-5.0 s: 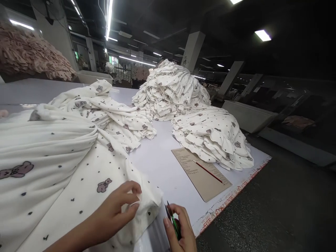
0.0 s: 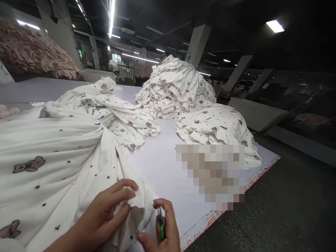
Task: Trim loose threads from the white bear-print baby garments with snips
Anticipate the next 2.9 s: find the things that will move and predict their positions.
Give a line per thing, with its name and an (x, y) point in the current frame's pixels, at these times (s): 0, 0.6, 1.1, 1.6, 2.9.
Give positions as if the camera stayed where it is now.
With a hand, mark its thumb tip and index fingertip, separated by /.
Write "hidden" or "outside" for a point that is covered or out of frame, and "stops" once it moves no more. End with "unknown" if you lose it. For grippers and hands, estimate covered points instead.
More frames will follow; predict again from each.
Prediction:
green thread snips: (161, 225) (137, 231) (139, 232) (140, 233) (139, 228)
left hand: (128, 201)/(135, 202) (120, 203)/(124, 209) (122, 204)/(125, 211) (122, 207)/(125, 211) (133, 207)/(130, 217)
right hand: (147, 219)/(154, 205) (127, 233)/(127, 240) unknown

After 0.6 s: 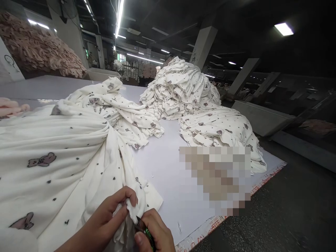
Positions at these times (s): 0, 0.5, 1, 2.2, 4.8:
green thread snips: (145, 231) (147, 232) (148, 233) (147, 227) (148, 220)
white bear-print baby garment: (113, 189) (112, 190) (113, 189) (112, 187) (34, 162)
left hand: (130, 202)/(133, 208) (131, 203)/(134, 210) (131, 206)/(134, 210) (141, 206)/(137, 217) unknown

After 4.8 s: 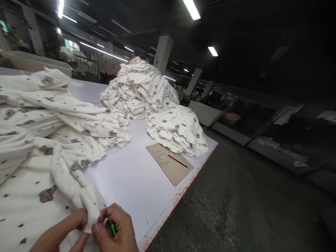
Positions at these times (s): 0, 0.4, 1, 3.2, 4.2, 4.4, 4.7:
green thread snips: (110, 223) (106, 222) (109, 219) hidden (128, 206) (130, 200) (136, 203)
white bear-print baby garment: (58, 196) (55, 211) (30, 219) (20, 227) (18, 217) (18, 216) (29, 221)
right hand: (96, 228)/(94, 226) (92, 222)/(88, 228) (93, 217)/(93, 217) unknown

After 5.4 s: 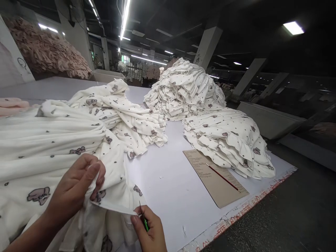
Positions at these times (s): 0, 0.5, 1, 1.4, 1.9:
green thread snips: (143, 219) (154, 214) (159, 212) (156, 208) (144, 225)
white bear-print baby garment: (105, 193) (97, 194) stops
left hand: (100, 163)/(100, 176) (132, 202)/(129, 212) (132, 207)/(128, 217) (133, 217)/(132, 221) (132, 219)/(133, 221)
right hand: (134, 214)/(134, 222) (137, 212)/(139, 203) (144, 206)/(146, 208) (146, 199)/(146, 213) (136, 224)/(135, 238)

